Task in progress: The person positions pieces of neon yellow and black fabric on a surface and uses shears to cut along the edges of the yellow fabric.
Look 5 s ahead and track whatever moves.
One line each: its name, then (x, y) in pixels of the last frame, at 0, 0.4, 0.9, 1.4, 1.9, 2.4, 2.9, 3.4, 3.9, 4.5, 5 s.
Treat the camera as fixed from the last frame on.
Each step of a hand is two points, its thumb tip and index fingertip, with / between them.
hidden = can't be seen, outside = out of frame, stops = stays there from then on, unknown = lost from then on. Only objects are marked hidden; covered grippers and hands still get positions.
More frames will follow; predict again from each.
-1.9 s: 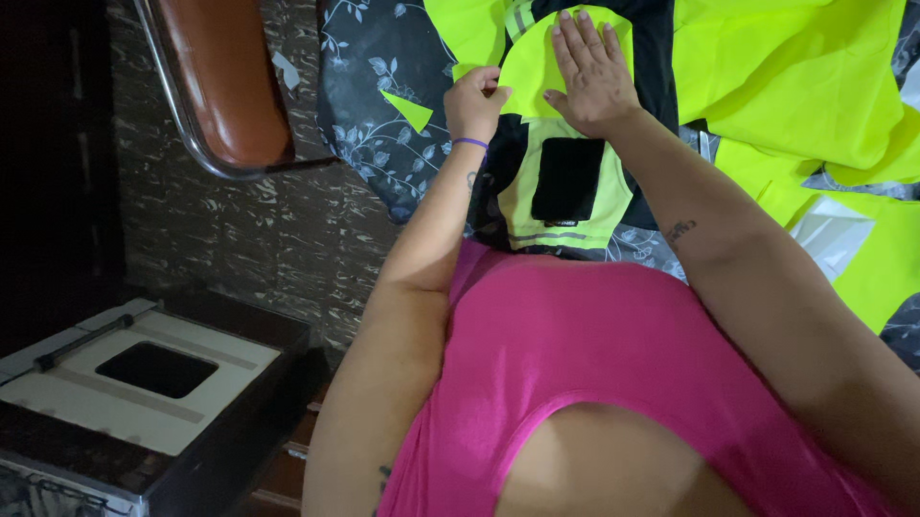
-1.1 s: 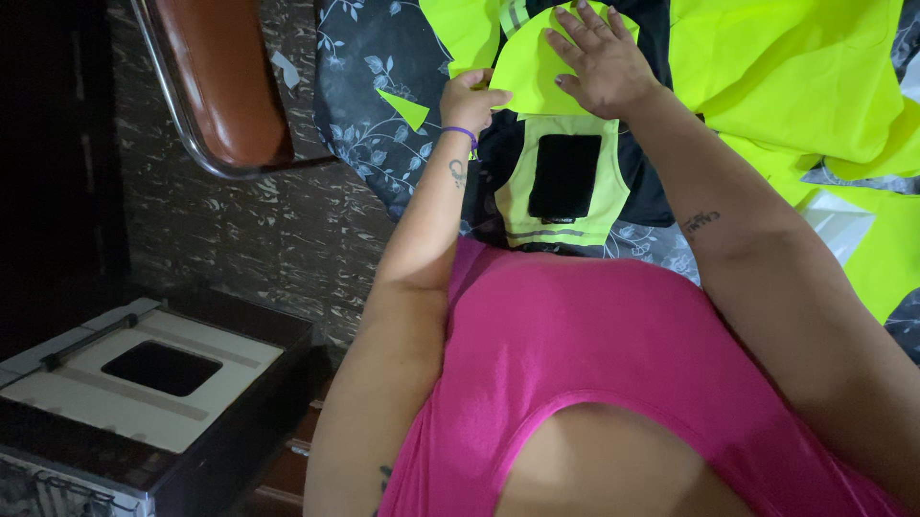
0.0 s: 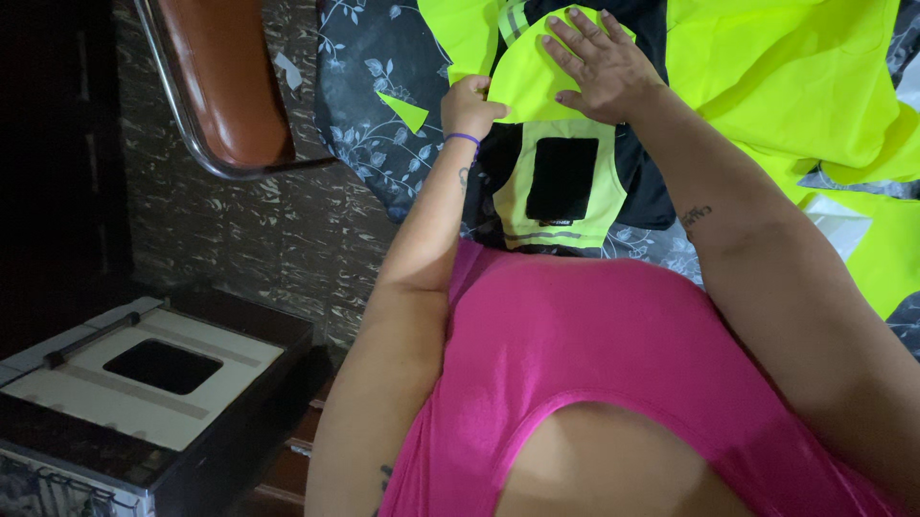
left hand: (509, 110)/(495, 87) (504, 110)/(499, 97) (526, 110)/(544, 66) (543, 106)/(555, 72) (552, 111)/(559, 79) (550, 129)/(554, 101) (551, 143)/(561, 116) (555, 143)/(565, 123) (528, 120)/(533, 112) (526, 126)/(528, 114) (525, 132)/(526, 126)
right hand: (554, 96)/(541, 38) (531, 104)/(536, 34) (554, 90)/(545, 31) (558, 70)/(544, 22) (548, 69)/(540, 19) (533, 66)/(541, 19) (533, 60)/(543, 16) (516, 86)/(542, 20) (538, 64)/(542, 19) (520, 72)/(539, 20) (521, 56)/(537, 21)

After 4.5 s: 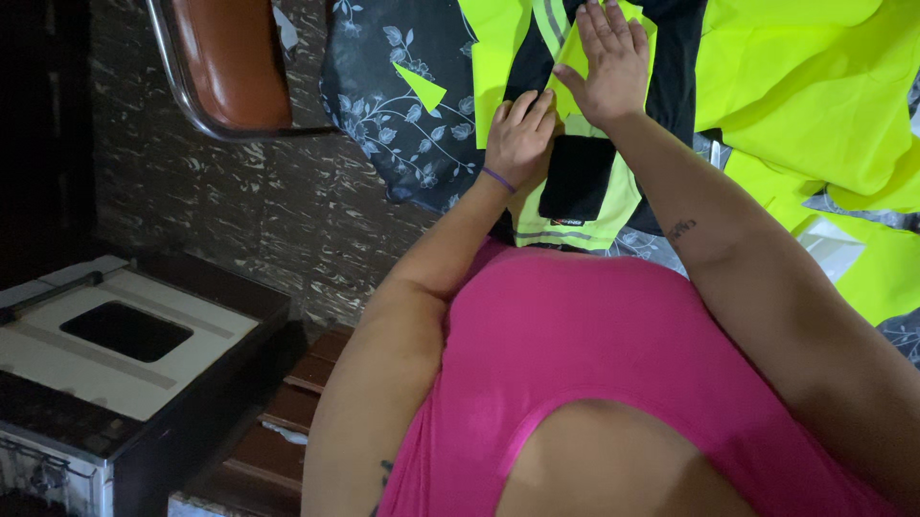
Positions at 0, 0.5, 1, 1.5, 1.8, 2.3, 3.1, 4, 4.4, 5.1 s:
semicircular neon yellow fabric piece: (592, 72) (585, 68) (581, 68) (595, 65) (594, 63) (591, 58) (609, 60) (776, 184) (821, 247) (688, 219)
folded white paper pattern: (829, 246) (829, 246) (829, 246) (829, 246) (829, 246) (829, 246) (829, 246) (829, 246) (829, 246) (793, 286)
left hand: (552, 119)/(554, 106) (550, 125)/(553, 118) (554, 123)/(551, 118) (582, 80)/(572, 76) (580, 79)/(570, 81) (545, 125)/(561, 111) (561, 111)/(550, 75) (683, 190)/(683, 174) (744, 243)/(750, 211) (639, 211)/(643, 192)
right hand: (553, 60)/(579, 7) (554, 43)/(576, 8) (563, 9)/(582, 6) (570, 7)/outside (571, 8)/outside outside (631, 93)/(666, 64) (843, 233)/(833, 243) (876, 300)/(866, 311) (809, 289)/(856, 303)

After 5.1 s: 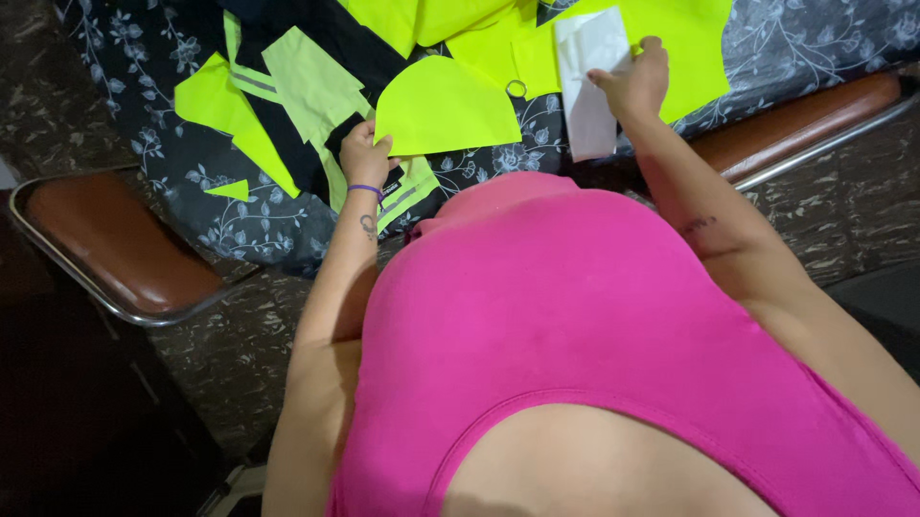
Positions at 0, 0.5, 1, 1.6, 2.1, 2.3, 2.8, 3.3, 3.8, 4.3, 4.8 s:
semicircular neon yellow fabric piece: (446, 111) (440, 122) (407, 123) (383, 114) (311, 105) (316, 106) (321, 106) (250, 162) stops
large neon yellow fabric sheet: (446, 17) (446, 17) (446, 17) outside outside outside outside (341, 44) (381, 92) (384, 122) (400, 110)
folded white paper pattern: (592, 80) (682, 55) (761, 5) (754, 7) stops
left hand: (390, 138)/(384, 123) (378, 151)/(377, 138) (351, 153)/(349, 139) (416, 161)/(376, 124) (326, 153)/(300, 110) (314, 142)/(293, 111) (275, 121)/(262, 109) (382, 96)/(373, 78) (386, 127)/(391, 151) (355, 158)/(358, 166) (332, 176)/(328, 175)
right hand: (590, 71)/(638, 46) (740, 7)/(747, 3) outside (458, 44)/(445, 17) outside (395, 9)/outside (410, 6)/outside (393, 26)/outside (403, 118)/(410, 124) (469, 28)/(468, 36) outside

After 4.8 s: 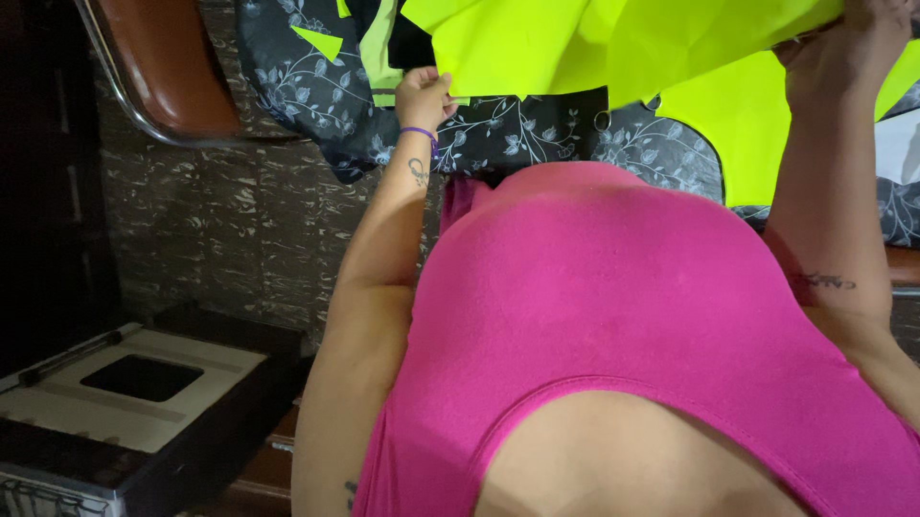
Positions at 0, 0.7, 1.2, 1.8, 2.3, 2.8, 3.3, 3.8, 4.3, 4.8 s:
semicircular neon yellow fabric piece: (428, 11) (428, 11) outside outside outside outside outside (737, 12) outside outside
large neon yellow fabric sheet: (618, 40) (613, 30) (613, 26) (613, 34) outside stops
left hand: (448, 76)/(443, 74) (448, 73)/(425, 63) (431, 25)/(414, 6) outside outside (831, 38)/outside (694, 10)/outside (605, 94)/(607, 84) (593, 88)/(597, 83) (614, 57)/(622, 27)
right hand: outside (819, 10)/(832, 11) (802, 54)/(826, 45) (766, 95)/(788, 91) (762, 86)/(800, 79) (792, 77)/(668, 78) (762, 56)/(788, 37) (728, 45)/(740, 28) (711, 75)/(755, 51) (731, 60)/(751, 51)

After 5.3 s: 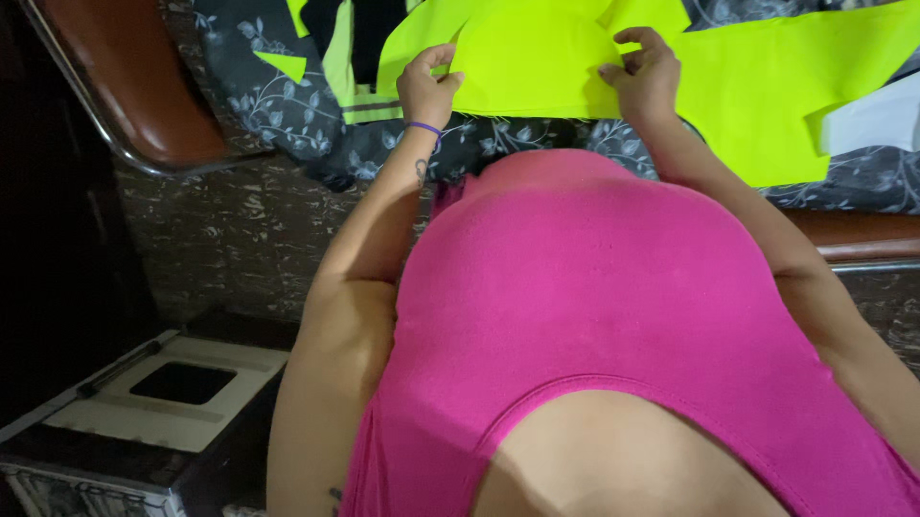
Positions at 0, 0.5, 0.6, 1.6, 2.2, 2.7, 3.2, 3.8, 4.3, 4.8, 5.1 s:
semicircular neon yellow fabric piece: (532, 57) (508, 88) (509, 94) (516, 102) stops
large neon yellow fabric sheet: (431, 32) (391, 75) stops
left hand: (460, 74)/(454, 49) (443, 106)/(436, 85) (443, 110)/(436, 89) (446, 118)/(441, 108) (447, 119)/(441, 108) (446, 118)/(440, 102) (445, 111)/(440, 110) (437, 111)/(433, 114) (436, 102)/(432, 103) (439, 92)/(434, 97) (440, 93)/(434, 95)
right hand: (600, 71)/(615, 42) (564, 89)/(570, 85) (566, 96)/(570, 98) (571, 109)/(578, 113) (570, 113)/(576, 95) (573, 108)/(576, 102) (573, 106)/(572, 105) (563, 126)/(580, 109) (557, 139)/(569, 113) (546, 133)/(572, 114) (549, 127)/(581, 111)

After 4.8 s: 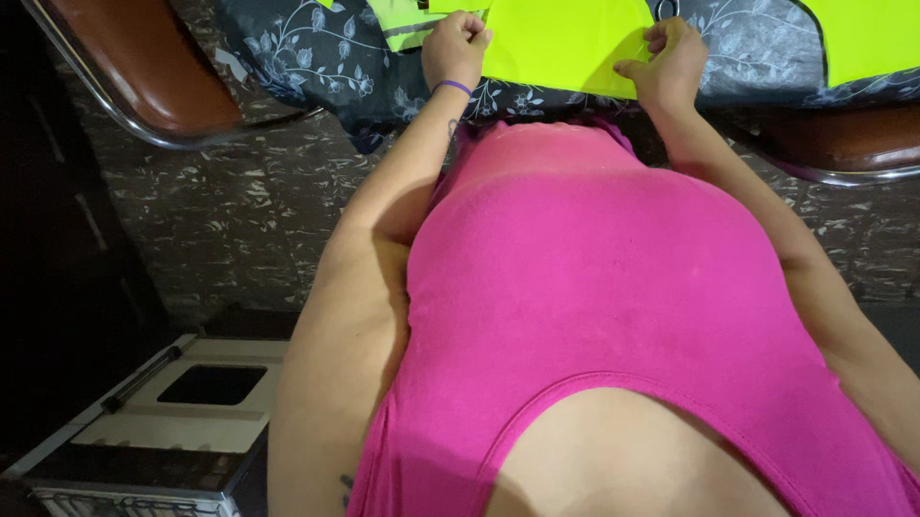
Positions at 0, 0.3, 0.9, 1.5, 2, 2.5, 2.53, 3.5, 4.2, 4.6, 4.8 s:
metal shears: (667, 7) (667, 7) (667, 7) (667, 7) (667, 7) (667, 7) (667, 7) (706, 11) (739, 173) (710, 189) (679, 166)
left hand: (489, 29)/(483, 36) (489, 30)/(483, 34) (492, 32)/(483, 33) (489, 36)/(481, 31) (537, 86)/(539, 29) (546, 135)/(577, 67) (546, 135)/(577, 66) (540, 137)/(580, 67) (732, 201)/(726, 195) (696, 212)/(710, 204) (673, 193)/(683, 168)
right hand: (613, 67)/(648, 38) (616, 59)/(657, 34) (617, 60)/(649, 39) (618, 62)/(652, 37) (651, 72)/(674, 65) (630, 67)/(648, 61) (632, 62)/(652, 58) (698, 64)/(710, 62) (750, 245)/(732, 245) (674, 253)/(698, 214) (668, 242)/(669, 221)

